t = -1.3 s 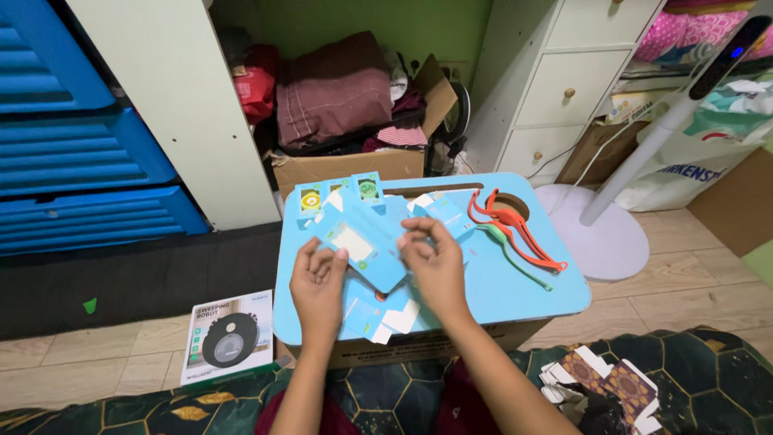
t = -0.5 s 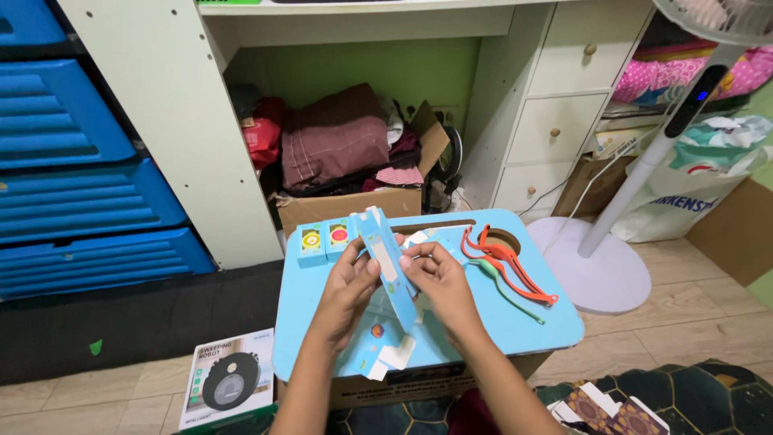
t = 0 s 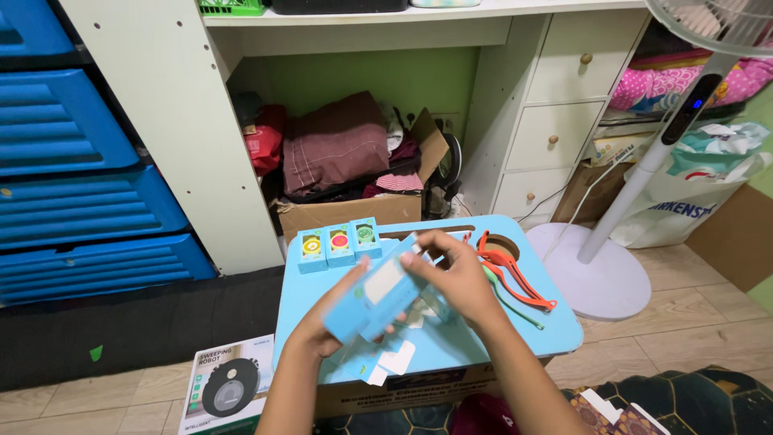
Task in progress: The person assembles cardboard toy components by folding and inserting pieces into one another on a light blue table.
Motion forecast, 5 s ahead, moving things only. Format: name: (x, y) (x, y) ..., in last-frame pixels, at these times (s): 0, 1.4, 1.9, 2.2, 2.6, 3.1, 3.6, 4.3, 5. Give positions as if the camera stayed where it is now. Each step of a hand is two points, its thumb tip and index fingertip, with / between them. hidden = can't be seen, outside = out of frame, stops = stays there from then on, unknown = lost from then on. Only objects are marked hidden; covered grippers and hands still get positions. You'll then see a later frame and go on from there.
light blue windowed carton: (377, 294) (344, 247) (341, 253) (348, 252) (356, 252) (352, 253) (353, 252) (360, 252) (371, 246)
left hand: (362, 259)/(404, 281) (277, 238)/(348, 217) (313, 235)/(355, 221) (350, 246)/(363, 223) (357, 260)/(374, 224) (379, 290)/(366, 217) (383, 273)/(368, 231) (357, 264)/(355, 225) (380, 245)/(356, 225)
right hand: (405, 260)/(408, 252) (377, 313)/(364, 285) (368, 333)/(367, 287) (369, 334)/(376, 289) (359, 356)/(370, 278) (409, 289)/(383, 284) (402, 274)/(390, 291) (405, 268)/(400, 284) (388, 282)/(398, 249)

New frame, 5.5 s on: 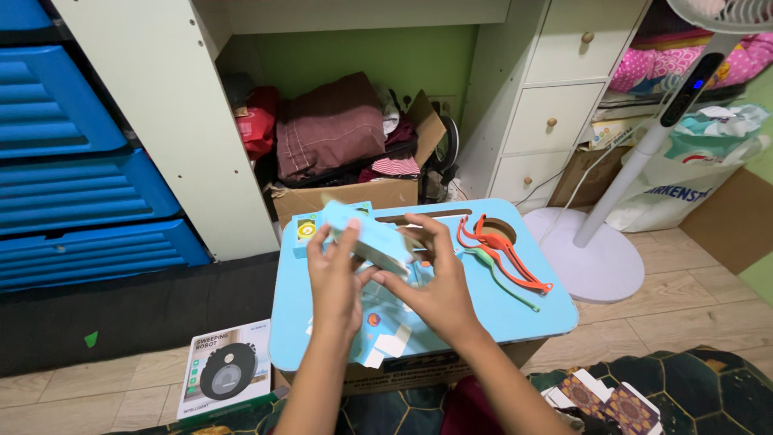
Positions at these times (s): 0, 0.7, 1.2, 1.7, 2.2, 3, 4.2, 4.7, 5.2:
light blue windowed carton: (366, 238) (394, 233) (394, 240) (381, 242) (389, 238) (383, 255) (384, 259) (383, 273) (365, 272)
left hand: (350, 229)/(334, 223) (419, 266)/(368, 202) (391, 246)/(382, 218) (377, 236)/(353, 200) (406, 233)/(358, 199) (389, 244)/(350, 192) (376, 240)/(368, 215) (378, 251)/(364, 228) (383, 271)/(356, 244)
right hand: (377, 276)/(408, 215) (396, 242)/(415, 204) (405, 230)/(424, 199) (409, 235)/(404, 209) (421, 230)/(406, 216) (413, 232)/(410, 195) (392, 243)/(388, 211) (389, 254)/(384, 213) (376, 257)/(371, 235)

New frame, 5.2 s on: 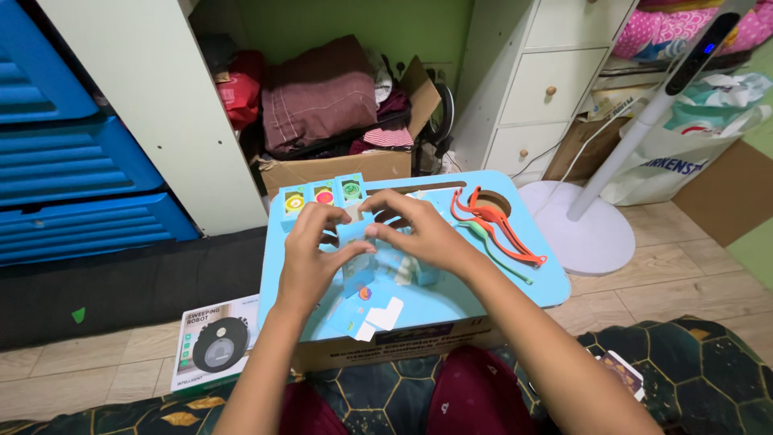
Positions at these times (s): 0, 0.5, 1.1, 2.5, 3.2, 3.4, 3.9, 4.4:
light blue windowed carton: (355, 248) (354, 260) (352, 257) (364, 255) (365, 261) (366, 256) (368, 249) (359, 251)
left hand: (373, 247)/(345, 219) (378, 256)/(351, 228) (350, 262)/(343, 227) (386, 276)/(388, 237) (389, 277)/(392, 235) (388, 279)/(389, 240) (380, 261)/(341, 211) (369, 261)/(353, 234)
right hand: (366, 232)/(361, 209) (368, 235)/(366, 227) (365, 239)/(370, 232) (377, 264)/(359, 234) (373, 260)/(366, 237) (380, 266)/(367, 248) (382, 253)/(371, 235) (371, 251)/(374, 221)

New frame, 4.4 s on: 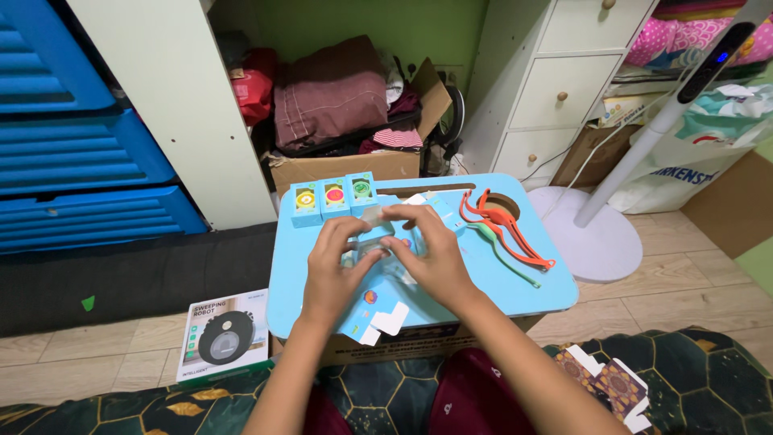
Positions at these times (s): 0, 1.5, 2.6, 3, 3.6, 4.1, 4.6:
light blue windowed carton: (372, 242) (385, 227) (379, 223) (389, 232) (389, 236) (391, 238) (389, 228)
left hand: (382, 253)/(367, 225) (405, 240)/(379, 207) (404, 234)/(373, 174) (405, 240)/(388, 179) (402, 253)/(394, 206) (414, 268)/(394, 186) (412, 257)/(389, 176)
right hand: (384, 242)/(389, 212) (398, 219)/(403, 200) (399, 228)/(392, 212) (397, 237)/(393, 210) (390, 232)/(397, 221) (398, 238)/(404, 229) (394, 231)/(408, 222)

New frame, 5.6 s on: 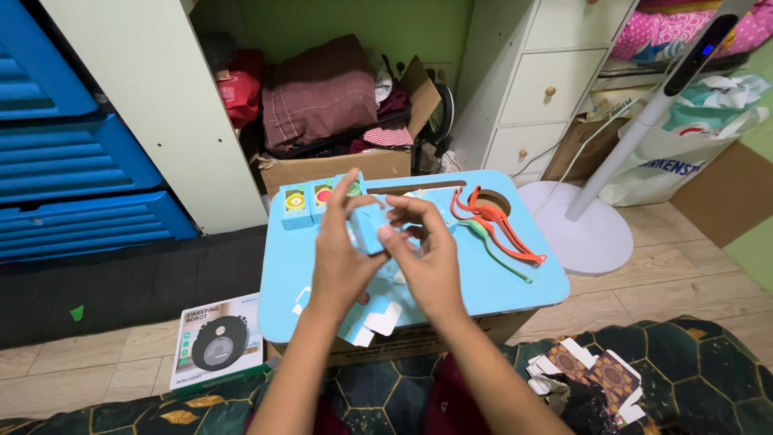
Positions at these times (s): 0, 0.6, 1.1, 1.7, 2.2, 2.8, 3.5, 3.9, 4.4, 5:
light blue windowed carton: (371, 228) (389, 234) (409, 208) (406, 230) (396, 216) (452, 222) (431, 249) stops
light blue windowed carton: (367, 315) (367, 315) (367, 315) (367, 315) (367, 315) (367, 315) (367, 315) (318, 321) (354, 236) (352, 244)
left hand: (403, 246)/(353, 171) (421, 283)/(362, 171) (387, 250)/(343, 197) (395, 258)/(387, 221) (383, 243)/(369, 209) (407, 296)/(371, 227) (369, 298)/(314, 243) (317, 281)/(286, 259) (336, 253)/(330, 235) (337, 224)/(364, 204)
right hand: (382, 232)/(389, 201) (395, 237)/(389, 217) (414, 236)/(430, 221) (422, 220)/(419, 208) (416, 226)/(415, 210) (471, 223)/(470, 221) (401, 274)/(414, 240) (345, 343)/(331, 322) (396, 251)/(401, 244) (395, 260)/(392, 262)

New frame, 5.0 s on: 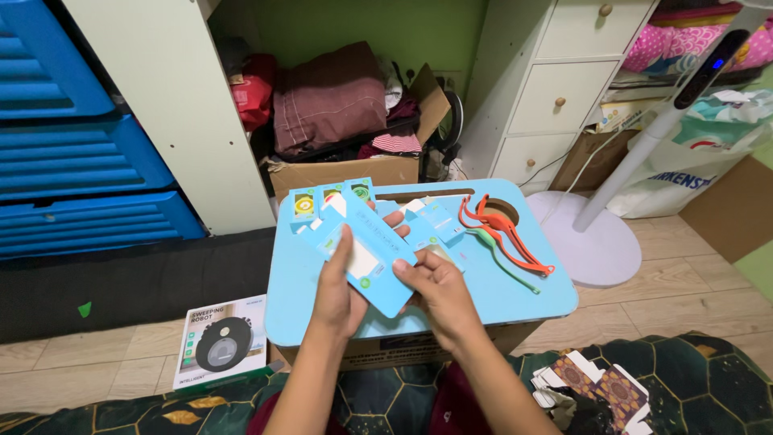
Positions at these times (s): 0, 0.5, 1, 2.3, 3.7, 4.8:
light blue windowed carton: (361, 250) (355, 239) (360, 233) (363, 198) (388, 201) (391, 214)
left hand: (345, 230)/(372, 210) (337, 215)/(359, 191) (324, 214)/(361, 185) (344, 161)/(365, 170) (388, 201)/(353, 165) (404, 240)/(379, 178)
right hand: (400, 266)/(397, 268) (417, 257)/(401, 255) (405, 256)/(392, 255) (363, 246)/(394, 172) (400, 195)/(400, 188) (412, 196)/(411, 187)

